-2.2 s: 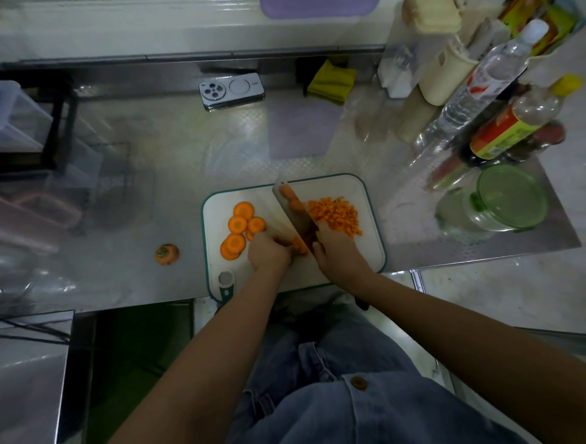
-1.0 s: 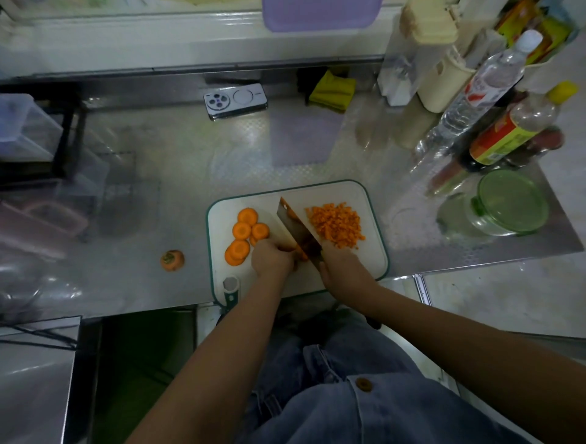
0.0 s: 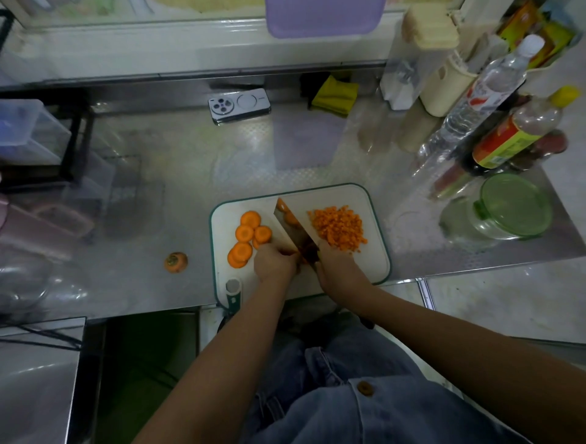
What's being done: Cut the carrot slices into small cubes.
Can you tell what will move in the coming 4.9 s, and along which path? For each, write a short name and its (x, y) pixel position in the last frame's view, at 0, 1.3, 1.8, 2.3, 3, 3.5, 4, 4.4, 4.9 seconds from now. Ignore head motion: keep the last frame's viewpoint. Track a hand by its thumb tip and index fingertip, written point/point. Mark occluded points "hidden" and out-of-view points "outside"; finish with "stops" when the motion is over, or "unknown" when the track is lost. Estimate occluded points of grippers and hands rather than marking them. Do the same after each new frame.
cleaver with black handle: (298, 232) (289, 230) (316, 208) (332, 213) (342, 204) (343, 202) (327, 216) (314, 222) (313, 219)
bunch of carrot strips: (299, 258) (299, 260) (305, 251) (308, 253) (324, 242) (304, 241) (304, 246) stops
left hand: (300, 254)/(298, 263) (297, 258)/(296, 260) (297, 244)/(292, 250) (293, 268)/(298, 255) (320, 245)/(321, 232) (306, 249)/(303, 230) (298, 252)/(296, 241) (290, 255)/(289, 249) (299, 250)/(292, 243)
right hand: (318, 260)/(316, 250) (311, 258)/(307, 250) (327, 227)/(330, 228) (340, 234)/(338, 233) (342, 224)/(346, 223) (347, 223)/(348, 225) (336, 239)/(337, 238) (328, 249)/(330, 240) (328, 244)/(329, 238)

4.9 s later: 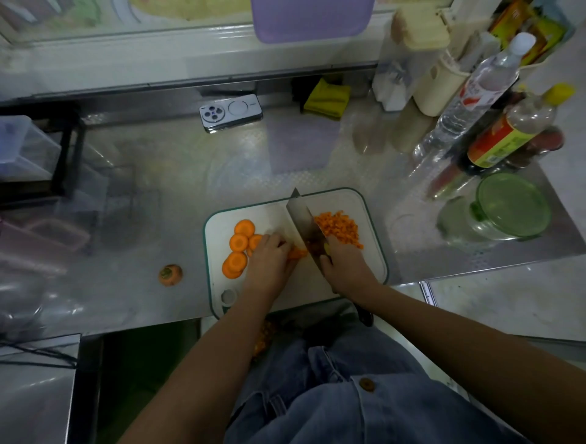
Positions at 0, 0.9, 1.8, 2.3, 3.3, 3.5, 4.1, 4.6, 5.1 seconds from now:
cleaver with black handle: (308, 227) (296, 229) (290, 223) (292, 222) (292, 220) (291, 217) (284, 226) (288, 227) (281, 225)
bunch of carrot strips: (297, 253) (294, 253) (292, 252) (291, 252) (292, 249) (293, 251) (288, 253) stops
left hand: (294, 258)/(288, 251) (287, 262)/(285, 260) (289, 257)/(286, 257) (286, 250)/(284, 256) (289, 259)/(283, 265) (286, 259)/(280, 264) (279, 264)/(283, 262) (275, 256)/(277, 261) (279, 253)/(280, 257)
right hand: (323, 252)/(325, 246) (317, 259)/(313, 251) (308, 250)/(307, 245) (307, 248)/(307, 240) (307, 248)/(308, 234) (306, 244)/(308, 235) (301, 255)/(300, 249) (302, 253)/(302, 242) (296, 254)/(298, 243)

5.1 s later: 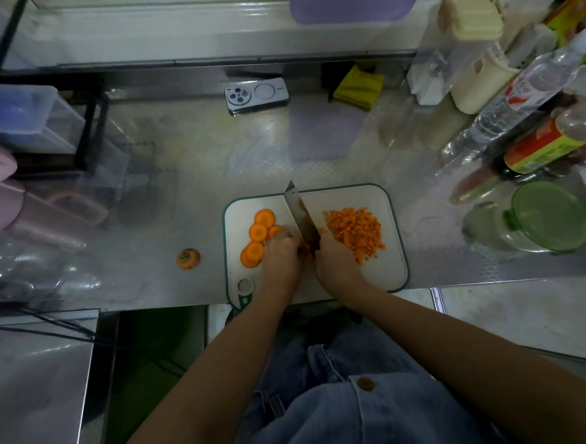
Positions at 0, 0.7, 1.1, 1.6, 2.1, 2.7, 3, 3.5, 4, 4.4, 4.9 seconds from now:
cleaver with black handle: (303, 218) (310, 217) (306, 218) (301, 224) (307, 216) (299, 222) (311, 215) (304, 225) (309, 220) (303, 226) (338, 198)
bunch of carrot strips: (304, 249) (306, 247) (304, 248) (301, 252) (303, 249) (299, 252) (305, 249) (303, 250) (305, 248) (301, 246) (312, 237)
left hand: (298, 246)/(298, 250) (302, 254)/(299, 251) (296, 255)/(294, 252) (297, 253)/(297, 256) (293, 250)/(297, 251) (291, 247)/(293, 250) (296, 246)/(295, 250) (292, 248)/(295, 254) (293, 247)/(297, 244) (291, 249)/(295, 236) (301, 245)/(299, 239)
right hand: (317, 249)/(319, 238) (325, 247)/(325, 239) (323, 248)/(323, 240) (316, 251)/(315, 239) (321, 245)/(323, 236) (313, 254)/(313, 234) (324, 245)/(327, 228) (319, 254)/(319, 239) (325, 251)/(325, 235) (317, 256)/(316, 243) (342, 221)/(344, 222)

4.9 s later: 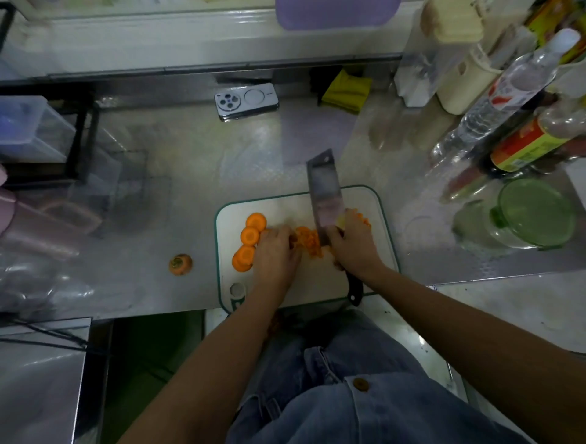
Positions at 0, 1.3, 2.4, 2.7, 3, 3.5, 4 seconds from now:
cleaver with black handle: (327, 200) (366, 197) (387, 214) (384, 210) (372, 207) (332, 221) (314, 229)
bunch of carrot strips: (303, 239) (320, 225) (306, 237) (306, 237) (307, 232) (306, 242) hidden
left hand: (293, 248)/(290, 242) (317, 215)/(317, 214) (350, 260)/(334, 260) (346, 258)/(338, 256) (329, 244)/(321, 254) (278, 236)/(280, 246) (271, 238)/(277, 244)
right hand: (331, 223)/(334, 224) (362, 218)/(362, 219) (383, 230)/(382, 226) (381, 227)/(379, 223) (369, 225)/(368, 216) (335, 238)/(334, 238) (324, 255)/(323, 250)

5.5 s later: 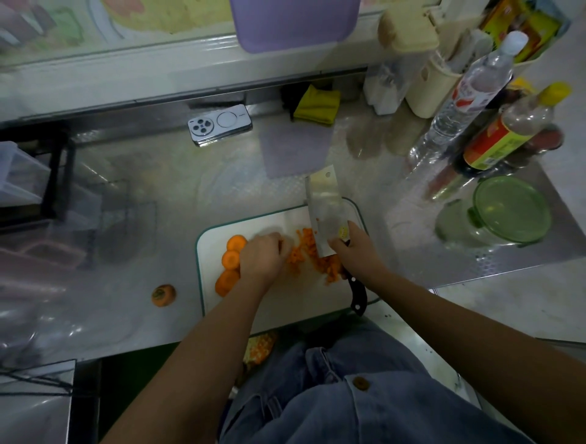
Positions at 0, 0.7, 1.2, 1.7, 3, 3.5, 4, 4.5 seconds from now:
cleaver with black handle: (328, 215) (296, 240) (317, 219) (310, 238) (311, 227) (307, 232) (298, 215) (280, 245)
left hand: (286, 236)/(278, 249) (274, 247)/(264, 264) (276, 246)/(272, 256) (271, 244)/(270, 254) (283, 255)/(281, 225) (289, 251)/(280, 239) (287, 219)/(299, 233) (268, 240)/(276, 247)
right hand: (331, 235)/(331, 233) (310, 263)/(310, 256) (322, 238)/(323, 235) (321, 261)/(321, 251) (321, 251)/(321, 245) (322, 256)/(319, 248) (315, 252)/(314, 240) (310, 244)/(313, 241)

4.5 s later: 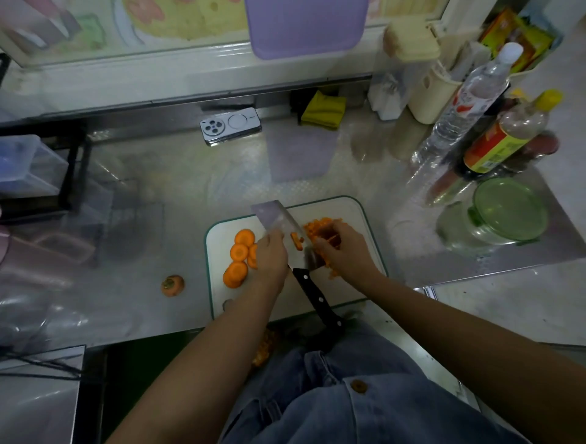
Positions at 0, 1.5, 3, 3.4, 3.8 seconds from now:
cleaver with black handle: (287, 238) (256, 238) (353, 203) (354, 208) (325, 227)
bunch of carrot strips: (298, 241) (292, 244) (286, 245) (290, 246) (293, 248)
left hand: (276, 233)/(283, 239) (241, 232)/(256, 246) (342, 226)/(346, 209) (325, 236)/(319, 225) (292, 270)/(281, 239)
right hand: (317, 238)/(319, 234) (298, 242)/(304, 241) (363, 244)/(360, 242) (362, 239)/(359, 241) (338, 248)/(335, 246)

